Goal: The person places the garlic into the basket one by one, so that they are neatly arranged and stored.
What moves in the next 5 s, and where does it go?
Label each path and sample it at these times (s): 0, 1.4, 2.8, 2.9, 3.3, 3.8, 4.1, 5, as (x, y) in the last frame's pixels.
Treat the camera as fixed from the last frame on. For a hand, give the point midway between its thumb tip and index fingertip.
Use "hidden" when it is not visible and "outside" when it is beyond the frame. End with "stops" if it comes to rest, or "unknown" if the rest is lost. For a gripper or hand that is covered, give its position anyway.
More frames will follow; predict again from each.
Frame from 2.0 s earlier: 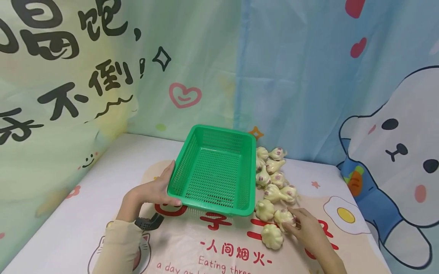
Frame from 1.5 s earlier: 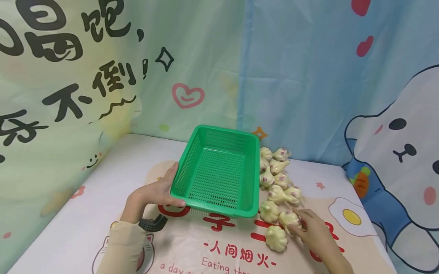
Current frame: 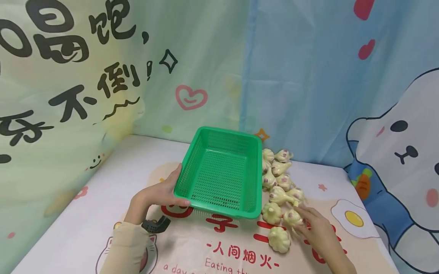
white garlic bulb: (292, 218) (287, 209) (281, 194) (281, 193) (279, 190) (276, 185) (273, 182) (266, 175)
right hand: (296, 214) (293, 207) (287, 194) (287, 194) (285, 190) (281, 185) (280, 183) (272, 174)

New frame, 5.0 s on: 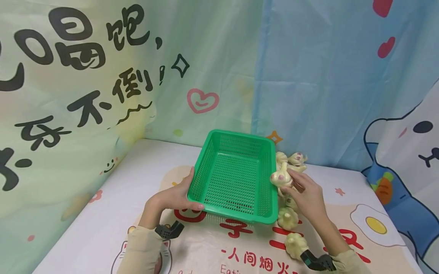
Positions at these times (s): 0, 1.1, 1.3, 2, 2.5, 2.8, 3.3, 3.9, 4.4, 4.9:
white garlic bulb: (281, 178) (270, 170) (269, 168) (267, 163) (265, 160) (265, 157) (263, 154) (257, 154) (253, 153) (249, 153)
right hand: (287, 177) (275, 168) (274, 166) (272, 161) (271, 158) (271, 155) (269, 153) (262, 151) (257, 151) (254, 150)

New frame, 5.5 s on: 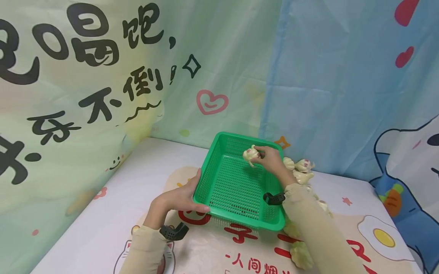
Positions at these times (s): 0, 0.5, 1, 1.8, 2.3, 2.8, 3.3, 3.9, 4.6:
white garlic bulb: (251, 155) (246, 155) (241, 156) (231, 157) (228, 158) stops
right hand: (256, 152) (252, 152) (247, 152) (238, 153) (235, 154) (233, 155) (232, 156) (232, 157) (235, 153)

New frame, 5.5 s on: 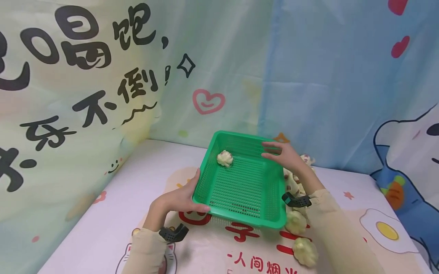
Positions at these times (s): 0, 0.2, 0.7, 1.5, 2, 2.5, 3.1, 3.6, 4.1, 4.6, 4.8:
white garlic bulb: (305, 252) (305, 252) (305, 252) (305, 252) (305, 252) (305, 252) (305, 252) (304, 249) (301, 247) (315, 248) (319, 242)
right hand: (266, 149) (272, 153) (284, 159) (305, 178) (309, 198) (313, 219) (314, 239) (312, 242) (308, 239) (322, 240) (327, 236)

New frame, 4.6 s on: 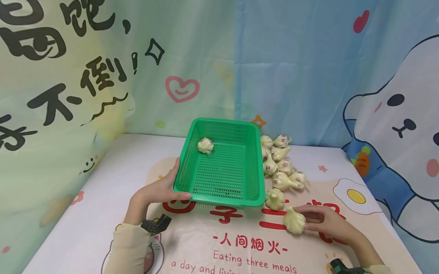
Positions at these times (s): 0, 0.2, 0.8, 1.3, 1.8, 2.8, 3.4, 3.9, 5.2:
white garlic bulb: (294, 221) (297, 216) (295, 203) (294, 201) (293, 201) (293, 200) (295, 198) (297, 190) (256, 142)
right hand: (300, 214) (304, 210) (302, 197) (299, 197) (296, 199) (298, 197) (301, 195) (304, 187) (263, 140)

